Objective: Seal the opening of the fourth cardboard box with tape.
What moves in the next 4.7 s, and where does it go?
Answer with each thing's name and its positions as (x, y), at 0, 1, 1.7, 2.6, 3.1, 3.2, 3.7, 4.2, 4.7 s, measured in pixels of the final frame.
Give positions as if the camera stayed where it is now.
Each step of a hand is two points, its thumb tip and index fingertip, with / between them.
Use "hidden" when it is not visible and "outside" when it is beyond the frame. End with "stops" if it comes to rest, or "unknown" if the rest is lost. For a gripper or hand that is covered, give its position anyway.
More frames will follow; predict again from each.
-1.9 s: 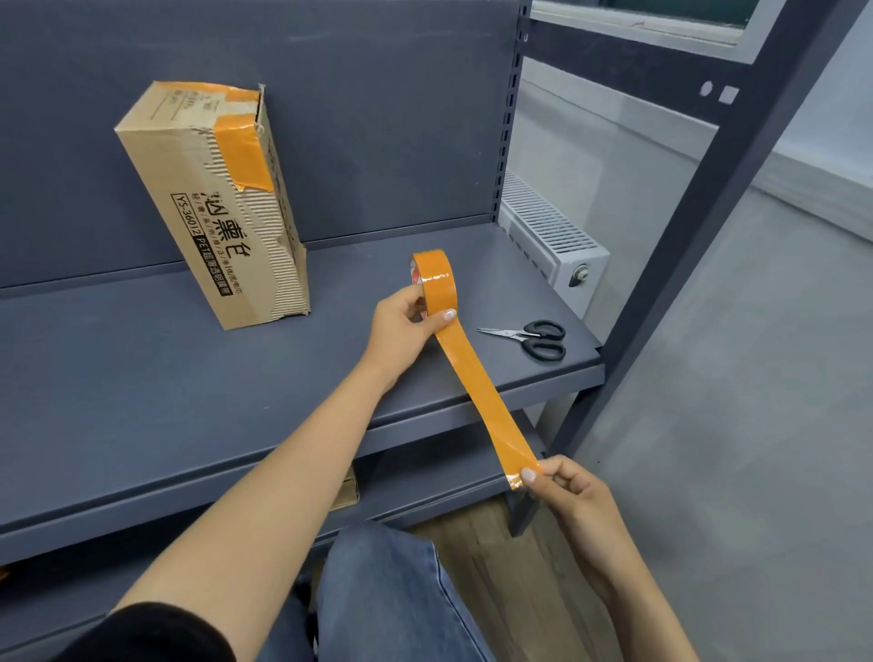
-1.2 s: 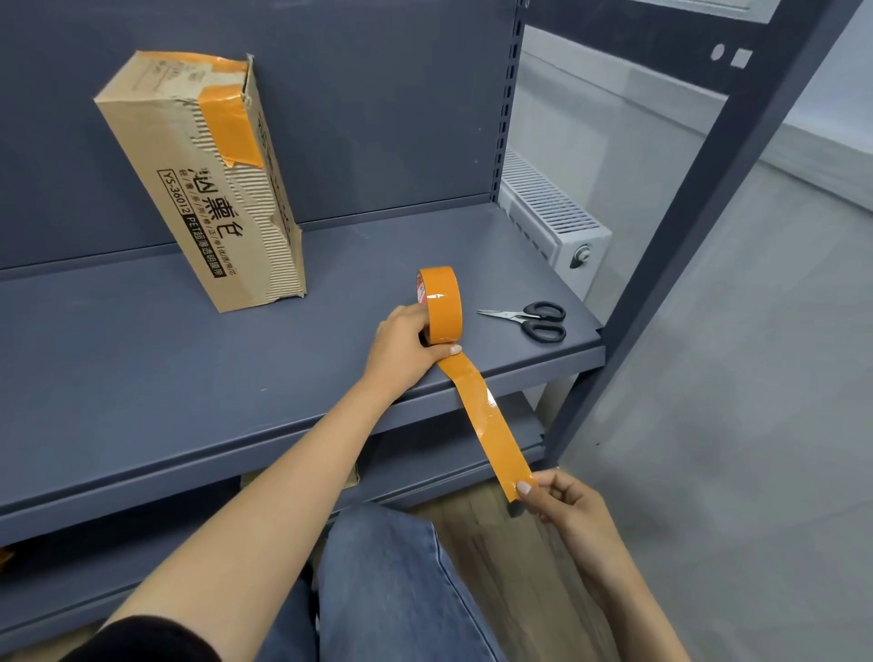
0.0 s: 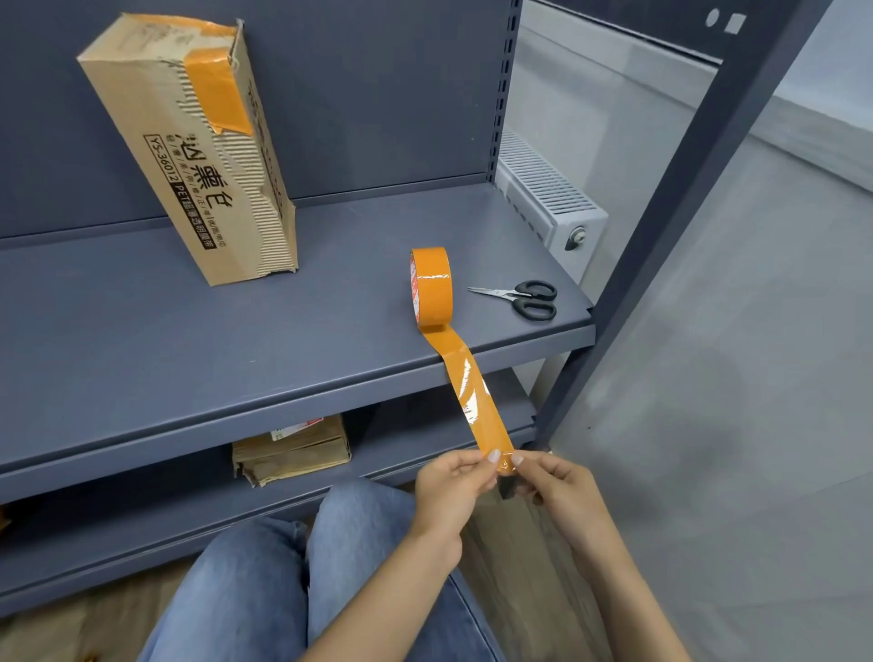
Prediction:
black-handled scissors: (521, 298) (520, 297) (545, 375) (521, 393) (528, 399) (533, 401) (537, 317) (507, 289) (493, 282)
cut strip of orange tape: hidden hidden hidden hidden (483, 437) (480, 437) (477, 471) (418, 422) (367, 378)
left hand: (500, 455)/(492, 455) (500, 454)/(501, 457) (501, 457)/(500, 459) (494, 460)/(496, 461) (486, 464)/(486, 466) (484, 463)/(484, 466) (474, 469)/(475, 474) (415, 425)/(416, 421) (365, 399)/(358, 394)
right hand: (512, 456)/(498, 458) (537, 300)/(533, 278) (563, 388)/(557, 382) (516, 407)/(550, 409) (515, 420)/(554, 413) (524, 423)/(558, 423) (534, 338)/(559, 323) (521, 278)/(526, 278) (352, 328)/(361, 360)

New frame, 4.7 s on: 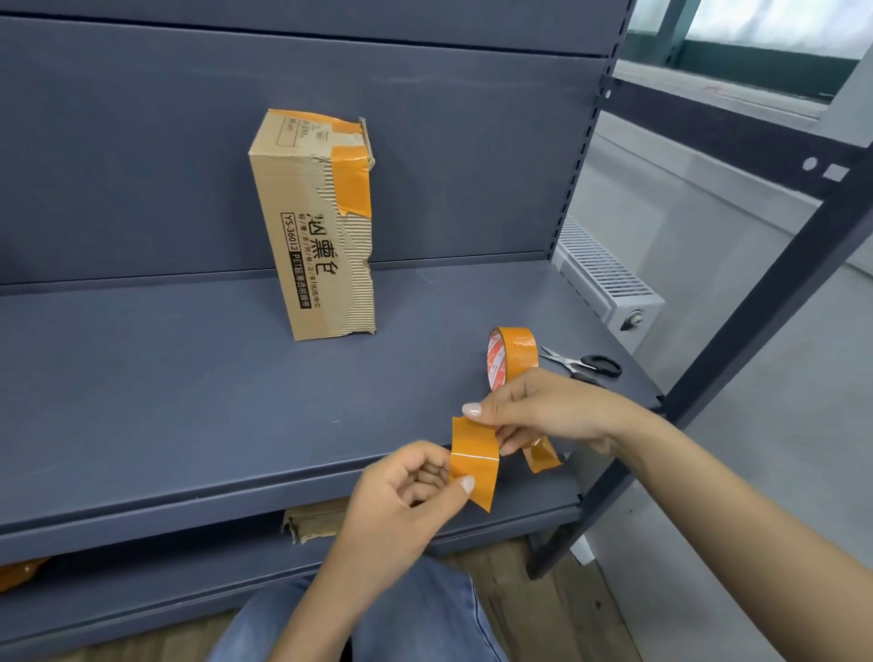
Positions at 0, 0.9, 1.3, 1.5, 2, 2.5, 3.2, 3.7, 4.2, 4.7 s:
cut strip of orange tape: (475, 460) (375, 259) (357, 208) (345, 198) (312, 157) (308, 162) (311, 158) (314, 163) (320, 166) (313, 157)
left hand: (476, 482)/(471, 477) (303, 292)/(323, 305) (354, 242)/(344, 232) (324, 234)/(319, 231) (261, 155)/(257, 152) (257, 155)/(252, 149) (264, 149)/(259, 153) (283, 153)/(245, 127) (281, 163)/(254, 130) (270, 164)/(262, 132)
right hand: (461, 407)/(461, 437) (378, 205)/(379, 201) (372, 155)/(372, 152) (371, 150)/(369, 147) (356, 146)/(360, 136) (345, 156)/(355, 142) (345, 155)/(356, 139) (336, 164)/(388, 134) (337, 167)/(359, 163) (356, 168)/(361, 140)

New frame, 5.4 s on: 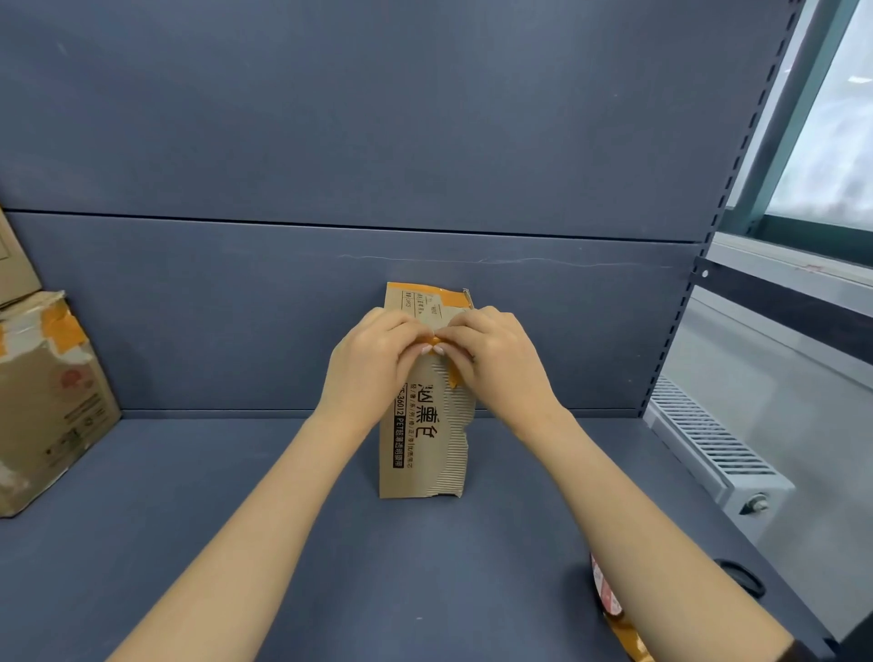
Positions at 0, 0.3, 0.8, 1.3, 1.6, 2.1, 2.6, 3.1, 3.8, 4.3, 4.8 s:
left hand: (426, 343)/(426, 335) (429, 332)/(428, 323) (409, 337)/(411, 324) (389, 334)/(395, 323) (428, 343)/(433, 330) (399, 336)/(404, 322) (382, 342)/(401, 321) (381, 342)/(396, 323) (409, 333)/(416, 326) (400, 335)/(409, 324) (399, 424)/(370, 380)
right hand: (441, 342)/(440, 333) (448, 346)/(448, 336) (459, 345)/(459, 334) (464, 340)/(465, 331) (446, 342)/(445, 334) (461, 347)/(457, 332) (473, 348)/(466, 334) (470, 346)/(467, 325) (469, 342)/(466, 331) (475, 338)/(470, 329) (466, 413)/(489, 382)

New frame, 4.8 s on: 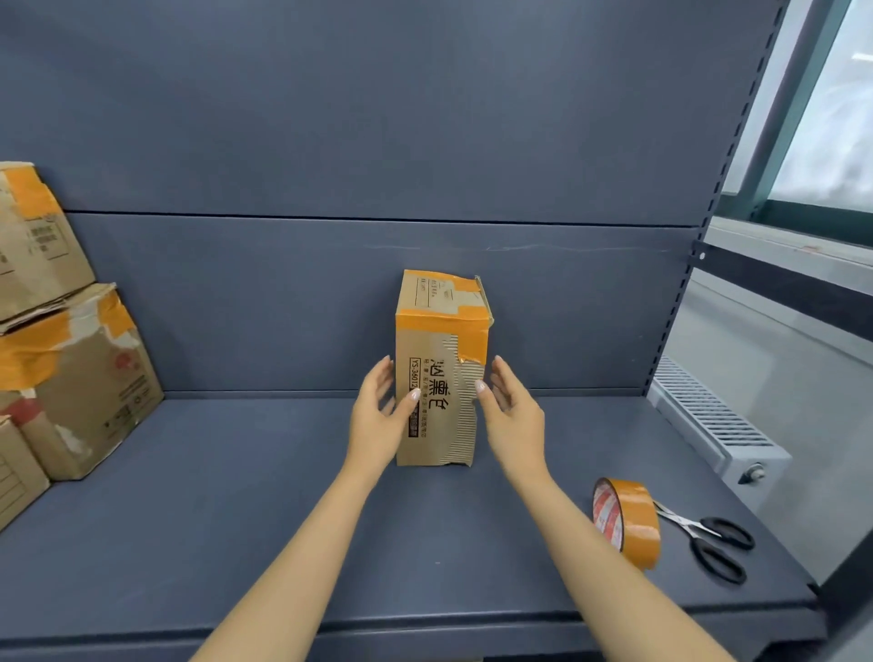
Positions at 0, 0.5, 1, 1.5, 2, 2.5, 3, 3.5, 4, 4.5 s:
orange tape roll: (628, 521) (628, 521) (628, 521) (628, 521) (628, 521) (628, 521) (628, 521) (633, 522) (629, 521) (633, 473)
tall printed cardboard box: (441, 369) (444, 373) (443, 379) (447, 428) (445, 417) stops
cut strip of orange tape: (441, 324) (450, 297) (441, 277) (439, 329) (436, 322) stops
left hand: (417, 395)/(389, 357) (427, 431)/(399, 389) (428, 396)/(405, 351) (425, 387)/(418, 366) (433, 426)/(407, 377) (437, 421)/(395, 371) (617, 524)/(596, 467) (655, 530)/(648, 537) (647, 524)/(644, 515) (649, 503)/(654, 497)
right hand: (477, 385)/(497, 358) (461, 434)/(483, 383) (461, 390)/(482, 344) (471, 384)/(484, 356) (458, 430)/(478, 390) (470, 431)/(498, 385) (696, 608)/(710, 578) (658, 628)/(646, 661) (676, 629)/outside outside

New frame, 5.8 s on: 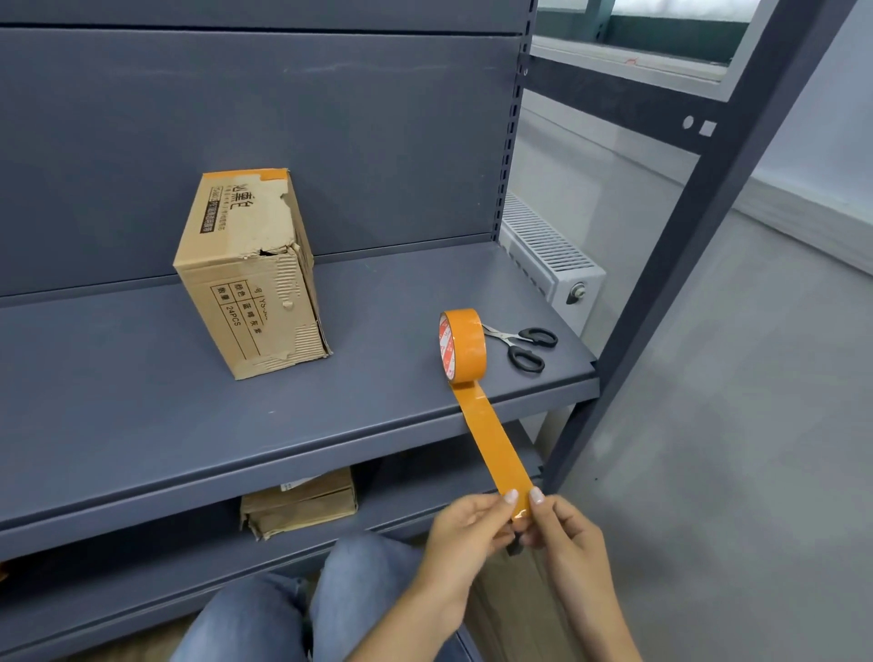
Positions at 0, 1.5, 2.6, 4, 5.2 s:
black-handled scissors: (520, 344) (520, 345) (539, 444) (522, 338) (522, 321)
cut strip of orange tape: hidden hidden (495, 481) (431, 456) (329, 341)
left hand: (517, 499)/(518, 506) (506, 507)/(505, 516) (501, 515)/(495, 519) (424, 464)/(417, 464) (333, 376)/(325, 373)
right hand: (530, 492)/(512, 524) (520, 357)/(552, 359) (527, 457)/(558, 464) (524, 340)/(537, 315) (331, 297)/(327, 313)

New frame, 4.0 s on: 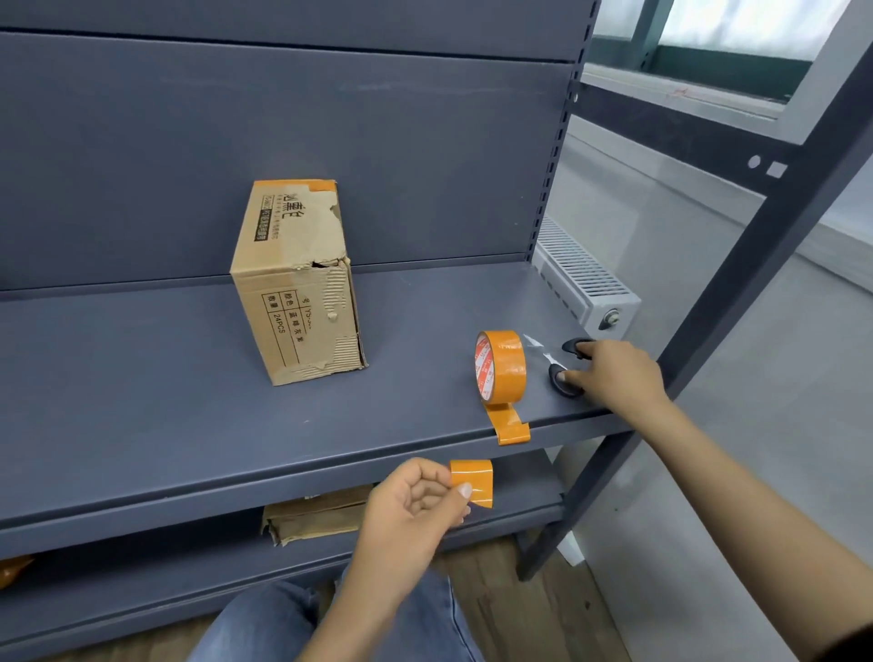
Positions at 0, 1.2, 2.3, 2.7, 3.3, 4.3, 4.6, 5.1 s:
cut strip of orange tape: (472, 482) (380, 358) (344, 311) (334, 261) (333, 266) (335, 277) (333, 280) (336, 286)
left hand: (464, 489)/(457, 488) (382, 394)/(375, 390) (339, 336)/(340, 342) (330, 283)/(333, 289) (329, 280)/(329, 285) (331, 292)/(332, 296) (326, 288)/(328, 294) (328, 299)/(329, 302)
right hand: (562, 366)/(576, 341) (385, 314)/(379, 330) (340, 269)/(340, 263) (323, 220)/(326, 218) (327, 233)/(328, 229) (324, 241)/(318, 237) (318, 250)/(317, 255) (328, 278)/(320, 248)

